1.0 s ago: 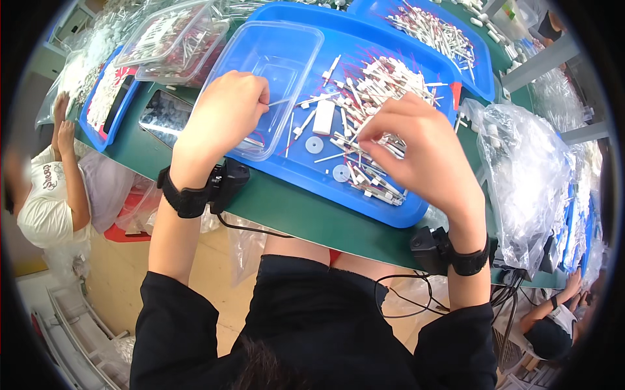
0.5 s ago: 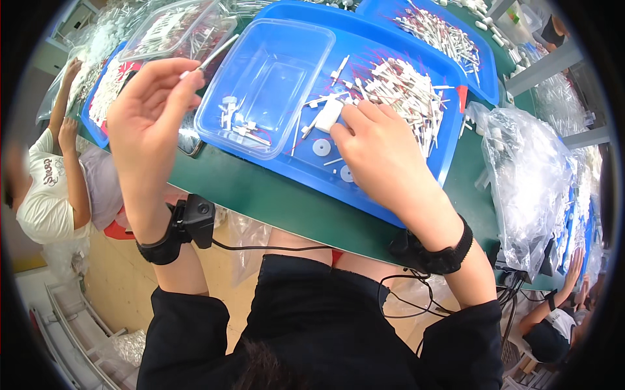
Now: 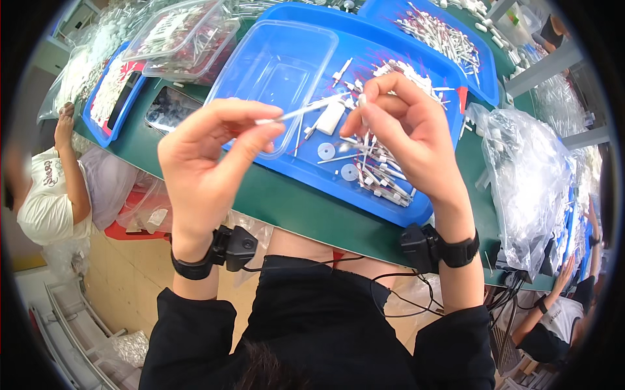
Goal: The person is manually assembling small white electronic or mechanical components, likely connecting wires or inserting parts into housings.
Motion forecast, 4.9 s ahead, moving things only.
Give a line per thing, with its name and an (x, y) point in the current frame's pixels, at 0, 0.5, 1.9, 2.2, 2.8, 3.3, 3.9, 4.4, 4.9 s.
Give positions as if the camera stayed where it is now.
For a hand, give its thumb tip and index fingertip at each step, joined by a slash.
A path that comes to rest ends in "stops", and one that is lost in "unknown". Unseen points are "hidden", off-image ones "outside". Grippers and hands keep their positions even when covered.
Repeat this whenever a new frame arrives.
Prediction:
clear plastic container: (271, 86) (271, 86) (298, 89) (300, 90) (295, 88) (281, 47) stops
white cylindrical housing: (330, 117) (330, 117) (330, 117) (330, 117) (330, 117) (330, 117) (345, 110) (357, 105) (432, 83)
thin white wired stick: (301, 110) (352, 143) hidden hidden hidden hidden hidden hidden hidden
thin white wired stick: hidden hidden hidden hidden hidden hidden (435, 118) (448, 126) (472, 135)
left hand: (270, 131)/(272, 111) (310, 149)/(317, 133) (225, 111)/(229, 105) (217, 100)/(214, 92) (244, 101)/(228, 110) (285, 120)/(284, 85) (344, 134)/(353, 110) (339, 109)/(363, 79) (436, 87)/(441, 68)
right hand: (363, 112)/(363, 115) (395, 147)/(384, 130) (425, 120)/(425, 107) (428, 126)/(431, 111) (424, 169)/(423, 151) (417, 137)/(428, 135) (455, 108)/(453, 108) (475, 108)/(467, 106) (452, 120)/(454, 111)

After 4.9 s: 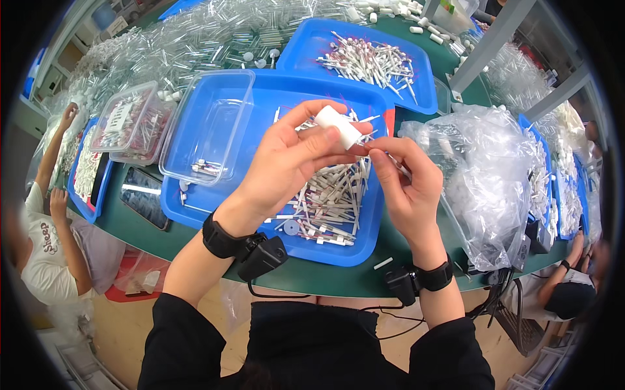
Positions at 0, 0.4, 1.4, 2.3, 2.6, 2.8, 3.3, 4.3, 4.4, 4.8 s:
white cylindrical housing: (338, 127) (339, 134) (354, 158) (352, 151) (374, 134) (366, 131) (371, 128) (376, 142) (376, 139) (361, 147)
thin white wired stick: (394, 163) (383, 160) (401, 152) (345, 124) (329, 118) (316, 112) (325, 120) (339, 134) (339, 133) (333, 138)
left hand: (337, 132)/(348, 105) (327, 132)/(342, 121) (350, 168)/(359, 156) (349, 158)/(359, 136) (317, 126)/(323, 110) (292, 109)/(281, 95) (306, 116)/(301, 99) (322, 138)/(314, 131) (322, 138)/(314, 131) (328, 143)/(321, 138)
right hand: (370, 154)/(370, 145) (369, 154)/(368, 143) (416, 129)/(396, 119) (355, 166)/(364, 131) (388, 141)/(390, 119) (378, 145)/(377, 121) (382, 143)/(383, 118) (383, 157)/(385, 127) (382, 155)/(383, 127) (367, 165)/(372, 130)

